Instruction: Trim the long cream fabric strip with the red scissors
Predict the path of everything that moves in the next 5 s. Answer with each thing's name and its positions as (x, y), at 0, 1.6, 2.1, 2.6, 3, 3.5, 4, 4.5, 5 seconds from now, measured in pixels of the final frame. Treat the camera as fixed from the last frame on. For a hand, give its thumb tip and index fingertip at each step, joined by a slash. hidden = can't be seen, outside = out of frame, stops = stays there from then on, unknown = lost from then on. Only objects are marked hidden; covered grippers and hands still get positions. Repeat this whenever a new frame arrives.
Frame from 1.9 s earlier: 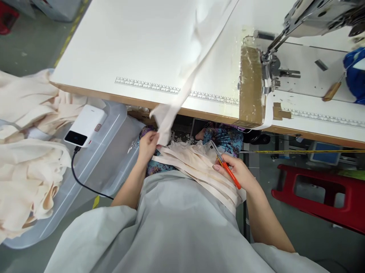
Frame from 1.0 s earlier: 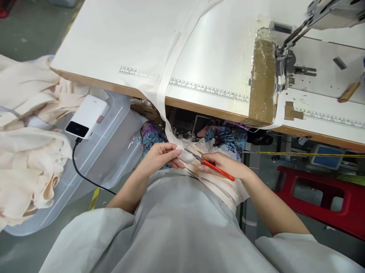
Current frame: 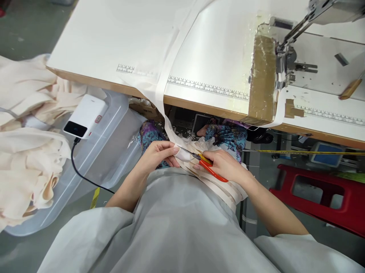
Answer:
red and yellow scissors: (204, 162) (354, 200) (344, 233) (234, 179) (209, 164) (205, 164) (204, 164) (200, 161) (212, 161)
long cream fabric strip: (161, 87) (169, 93) (199, 88) (206, 99) (206, 100) (204, 98) (205, 100) (204, 98) (207, 77)
left hand: (183, 149)/(179, 155) (193, 40)/(180, 43) (183, 44)/(185, 55) (184, 156)/(184, 157) (182, 153)/(180, 158) (180, 152)/(179, 158) (180, 152)/(179, 158) (179, 153)/(175, 161) (178, 149)/(181, 147)
right hand: (192, 164)/(211, 166) (321, 185)/(307, 191) (300, 217)/(306, 226) (216, 181)/(232, 181) (197, 172)/(214, 168) (193, 167)/(212, 166) (192, 165)/(211, 166) (188, 162)/(205, 164) (198, 162)/(214, 162)

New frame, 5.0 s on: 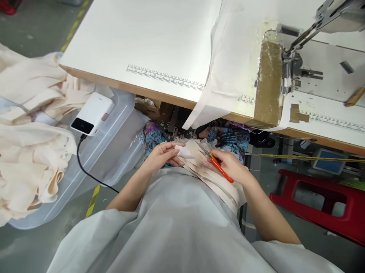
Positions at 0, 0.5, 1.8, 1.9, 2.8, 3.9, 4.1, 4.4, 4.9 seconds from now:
red and yellow scissors: (216, 162) (210, 164) (198, 158) (199, 158) (209, 161) (206, 162) (206, 162) (206, 163) (203, 161)
long cream fabric strip: (220, 83) (220, 83) (220, 83) (220, 83) (175, 84) (185, 84) (186, 85) stops
left hand: (183, 149)/(185, 147) (182, 153)/(182, 155) (181, 153)/(185, 152) (180, 150)/(183, 147) (173, 153)/(179, 150) (186, 146)/(182, 151) (187, 145)/(182, 151) (189, 145)/(184, 152) (187, 147)/(182, 154)
right hand: (202, 163)/(218, 164) (198, 168)/(207, 168) (185, 162)/(190, 158) (187, 160)/(191, 156) (195, 163)/(201, 162) (194, 167)/(211, 166) (194, 166)/(210, 166) (194, 165)/(212, 167) (192, 162)/(206, 165)

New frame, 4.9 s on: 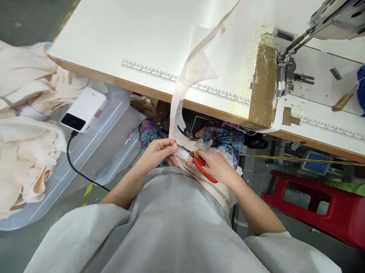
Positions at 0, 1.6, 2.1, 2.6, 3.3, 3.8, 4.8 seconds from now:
red and yellow scissors: (198, 161) (209, 166) (235, 185) (262, 204) (202, 165) (197, 162) (197, 163)
long cream fabric strip: (184, 83) (187, 73) (185, 105) (202, 89) (200, 87) (197, 91) (199, 91)
left hand: (182, 146)/(177, 153) (212, 37)/(214, 26) (193, 76)/(188, 83) (182, 158)/(179, 160) (175, 154)/(172, 159) stops
right hand: (187, 162)/(201, 165) (198, 164)/(197, 164) unknown

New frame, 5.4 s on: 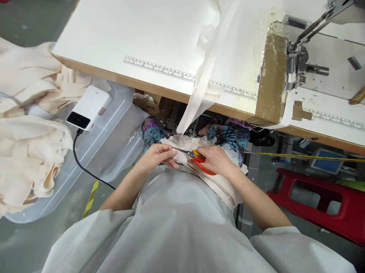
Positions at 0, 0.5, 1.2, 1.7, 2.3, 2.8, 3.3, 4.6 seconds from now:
red and yellow scissors: (197, 159) (216, 160) (219, 157) (225, 160) (229, 160) (217, 159) (212, 159) (211, 160)
long cream fabric strip: (204, 83) (204, 83) (215, 56) (224, 36) (209, 39) (194, 52) (194, 57) (180, 75)
left hand: (181, 152)/(175, 158) (179, 143)/(183, 138) (189, 130)/(189, 131) (200, 122)/(200, 124) (167, 146)/(161, 152) (190, 145)/(186, 143) (192, 142)/(187, 143) (192, 143)/(187, 148)
right hand: (190, 159)/(202, 160) (203, 160)/(220, 161) (206, 159)/(218, 162) (211, 160)/(219, 164) (215, 161)/(224, 166) (204, 162)/(218, 164) (201, 163)/(215, 165) (199, 163)/(215, 165)

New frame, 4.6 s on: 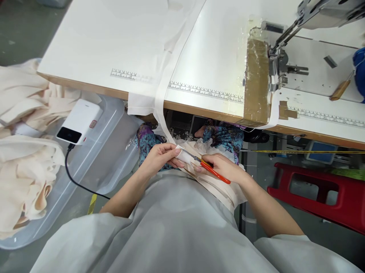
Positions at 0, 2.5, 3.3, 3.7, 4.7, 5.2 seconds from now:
red and yellow scissors: (205, 165) (271, 204) (204, 165) (201, 165) (195, 162) (207, 160)
long cream fabric strip: (161, 91) (193, 107) (189, 100) (190, 101) (190, 102) (187, 86)
left hand: (184, 150)/(181, 155) (180, 154)/(178, 157) (177, 157)/(176, 160) (176, 155)/(174, 160) (176, 156)/(172, 162) (169, 146)/(167, 137)
right hand: (194, 169)/(211, 169) (245, 195)/(253, 201) (194, 174)/(209, 170) (190, 170)/(207, 167) (185, 166)/(201, 165) (195, 164)/(213, 162)

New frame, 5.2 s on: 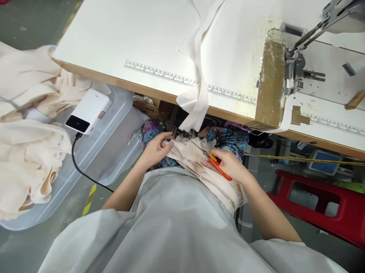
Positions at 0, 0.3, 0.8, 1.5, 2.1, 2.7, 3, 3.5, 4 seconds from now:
red and yellow scissors: (213, 159) (217, 163) (223, 166) (219, 167) (216, 167) (211, 164) (221, 163) (327, 163) (295, 217)
long cream fabric strip: (200, 83) (201, 82) (171, 126) (199, 153) (198, 153) (198, 154) (200, 154) (236, 150) (224, 165)
left hand: (175, 142)/(174, 133) (187, 128)/(186, 129) (186, 160)/(191, 158) (203, 148)/(196, 154) (200, 147)/(193, 153) (199, 149)/(192, 156) (202, 148)/(195, 154) (183, 138)/(181, 142) (177, 127)/(182, 127)
right hand: (201, 162)/(218, 162) (204, 166)/(220, 166) (209, 169)/(223, 170) (208, 172)/(223, 172) (204, 170)/(223, 172) (200, 165)/(217, 169) (204, 162)/(216, 164) (289, 153)/(290, 156) (280, 211)/(279, 214)

